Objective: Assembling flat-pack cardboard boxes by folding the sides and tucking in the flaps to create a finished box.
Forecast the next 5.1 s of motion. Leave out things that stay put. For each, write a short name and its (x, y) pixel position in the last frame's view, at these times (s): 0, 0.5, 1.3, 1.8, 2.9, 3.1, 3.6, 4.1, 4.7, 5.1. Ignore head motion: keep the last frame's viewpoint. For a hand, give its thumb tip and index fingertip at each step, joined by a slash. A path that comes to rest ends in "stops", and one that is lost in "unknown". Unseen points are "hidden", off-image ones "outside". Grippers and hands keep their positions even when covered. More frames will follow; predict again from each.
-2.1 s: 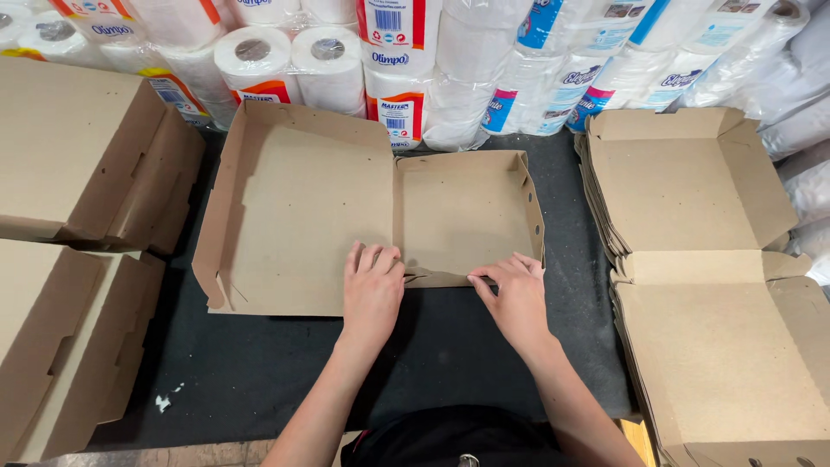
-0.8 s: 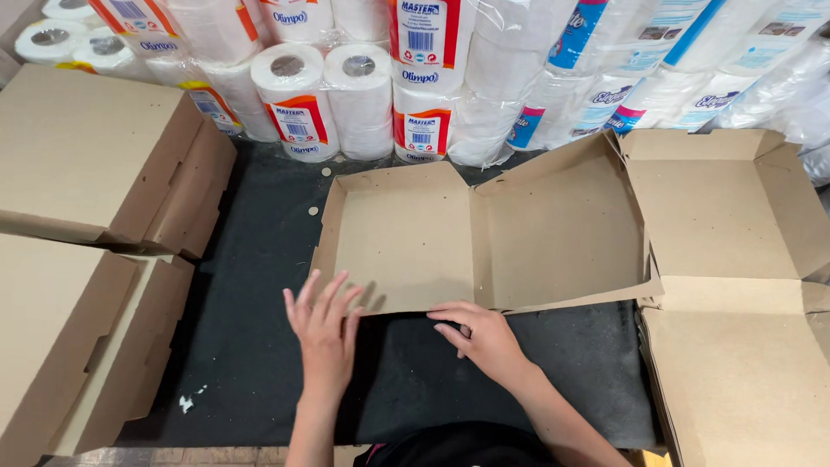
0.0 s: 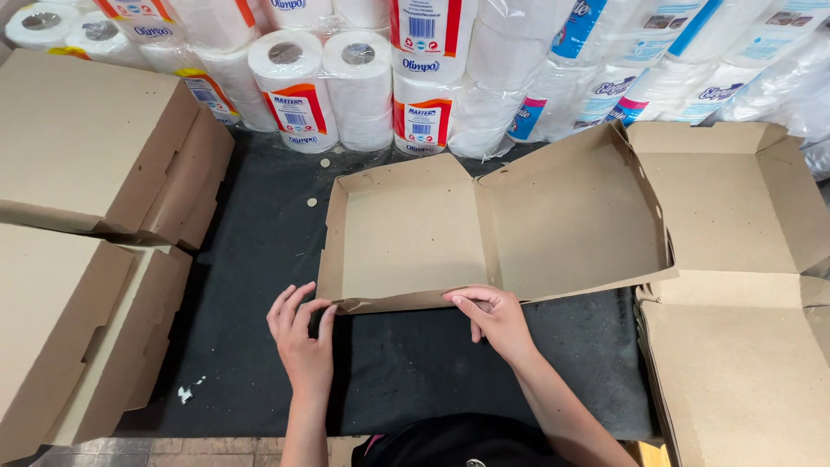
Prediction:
brown cardboard pizza box: (490, 227) (494, 227) (464, 239) (516, 253) (486, 269) (482, 267) (481, 270) (465, 264) (223, 362) (104, 443)
left hand: (330, 307)/(328, 305) (345, 309)/(341, 311) (305, 263)/(273, 249) (441, 223)/(425, 124) (397, 331)/(415, 297) (389, 333)/(414, 300) (399, 322)/(410, 310) (381, 320)/(366, 286) outside outside
right hand: (456, 298)/(447, 299) (455, 301)/(445, 302) (514, 356)/(502, 332) (600, 296)/(612, 277) (552, 339)/(560, 307) (545, 339)/(556, 310) (545, 342)/(558, 310) (543, 314)/(539, 292) (374, 288)/(359, 256) (246, 372)/(243, 348)

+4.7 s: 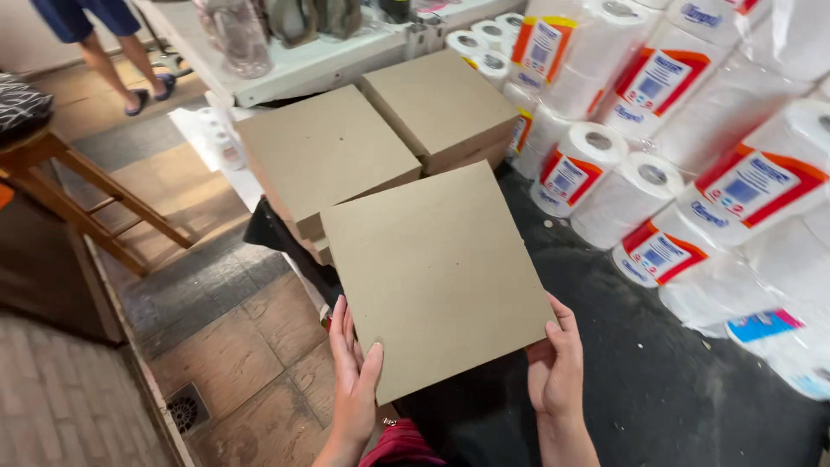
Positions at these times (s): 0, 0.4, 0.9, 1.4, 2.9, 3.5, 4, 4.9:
brown cardboard pizza box: (434, 279) (356, 262) (448, 77) (445, 73) hidden hidden hidden hidden
left hand: (373, 345)/(338, 302) (320, 360)/(268, 323) (282, 401)/(246, 371) (277, 415)/(243, 389) outside outside outside outside
right hand: (555, 324)/(553, 296) (432, 298)/(435, 284) (492, 102)/(495, 118) (496, 84)/(499, 103) outside outside outside outside

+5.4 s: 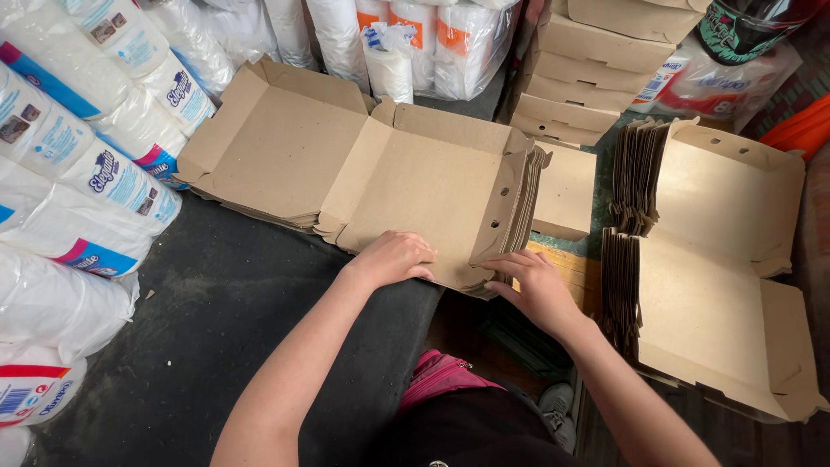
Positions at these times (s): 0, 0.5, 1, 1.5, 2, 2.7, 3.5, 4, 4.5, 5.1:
brown cardboard pizza box: (361, 175) (359, 173) (353, 165) (356, 152) (343, 132) (369, 133) (269, 236) (92, 397) (71, 406) (29, 445)
left hand: (434, 279)/(432, 265) (440, 271)/(440, 254) (431, 232)/(432, 232) (430, 207)/(430, 206) (372, 178)/(369, 170) (265, 245)/(327, 221) (81, 332)/(77, 310) outside outside outside/(182, 464)
right hand: (490, 281)/(488, 267) (480, 248)/(486, 251) (480, 252)/(484, 236) (464, 284)/(468, 287) (489, 185)/(468, 169) (501, 103)/(486, 94) (479, 195)/(483, 206) (355, 290)/(358, 236) (329, 353)/(348, 357) (320, 321)/(310, 323)

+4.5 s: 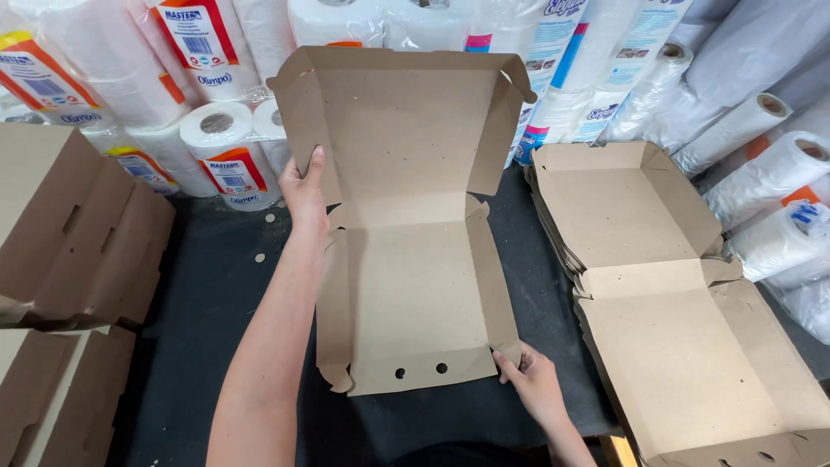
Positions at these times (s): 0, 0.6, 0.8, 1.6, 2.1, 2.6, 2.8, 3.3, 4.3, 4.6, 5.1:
brown cardboard pizza box: (406, 214) (390, 213) (391, 218) stops
left hand: (317, 148)/(314, 142) (415, 315)/(416, 307) (435, 406)/(428, 405) (414, 376)/(413, 358) (412, 371)/(413, 353) (410, 366)/(412, 352) (410, 367)/(412, 353) (413, 372)/(412, 353) (311, 368)/(311, 369) (330, 359)/(327, 362) (347, 356)/(343, 355)
right hand: (499, 352)/(506, 371) (523, 330)/(510, 321) (535, 345)/(510, 328) (492, 337)/(495, 331) (483, 340)/(485, 331) (493, 340)/(490, 337) (479, 340)/(477, 338) (471, 340)/(470, 338) (377, 348)/(380, 351) (377, 348)/(379, 349) (382, 347)/(382, 343)

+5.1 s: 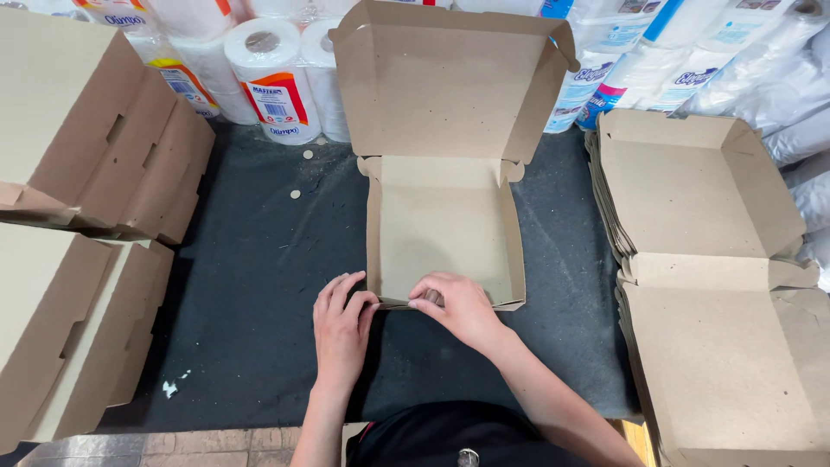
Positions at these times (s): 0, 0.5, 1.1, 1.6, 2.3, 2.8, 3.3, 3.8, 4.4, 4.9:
brown cardboard pizza box: (441, 171) (442, 179) (466, 191) (505, 214) (488, 212) (488, 210) (484, 207) (481, 208) (379, 241) (378, 239)
left hand: (379, 303)/(375, 303) (359, 301)/(360, 296) (412, 307)/(420, 271) (405, 278)/(407, 252) (401, 280)/(406, 254) (401, 279)/(406, 261) (407, 280)/(408, 265) (393, 278)/(395, 274) (364, 321)/(356, 288) (421, 294)/(425, 290)
right hand: (415, 300)/(415, 296) (534, 195)/(581, 167) (567, 242)/(564, 234) (524, 307)/(545, 279) (489, 271)/(490, 269) (489, 268)/(493, 258) (469, 270)/(476, 268) (469, 277)/(471, 278) (540, 325)/(569, 280) (564, 310)/(563, 306)

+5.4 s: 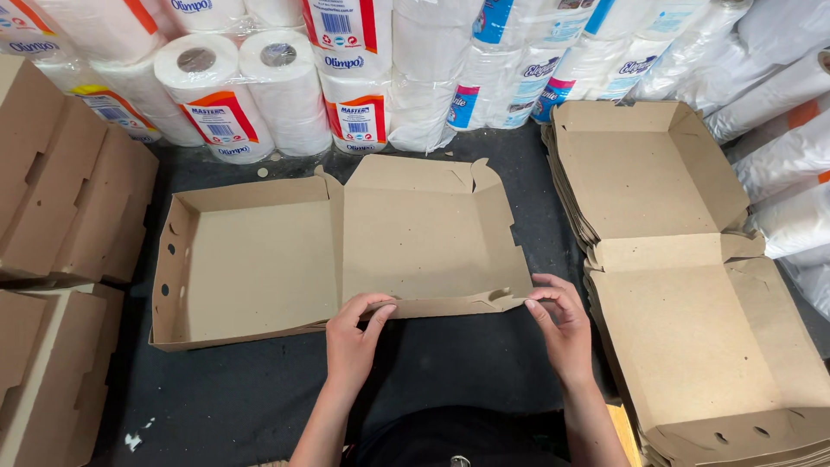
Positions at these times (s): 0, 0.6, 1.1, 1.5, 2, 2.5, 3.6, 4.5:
brown cardboard pizza box: (342, 253) (341, 253) (338, 253) (364, 246) (393, 198) (338, 148) (364, 215) (369, 221)
left hand: (390, 306)/(394, 304) (395, 311)/(399, 310) (398, 286)/(403, 283) (419, 163)/(406, 120) (381, 53)/(375, 52) (154, 91)/(154, 70) (266, 307)/(260, 297) (372, 279)/(365, 280)
right hand: (531, 302)/(530, 298) (498, 308)/(497, 307) (508, 292)/(513, 266) (520, 304)/(526, 261) (600, 303)/(630, 268) (477, 314)/(473, 289) (463, 287)/(465, 289) (465, 283)/(463, 286)

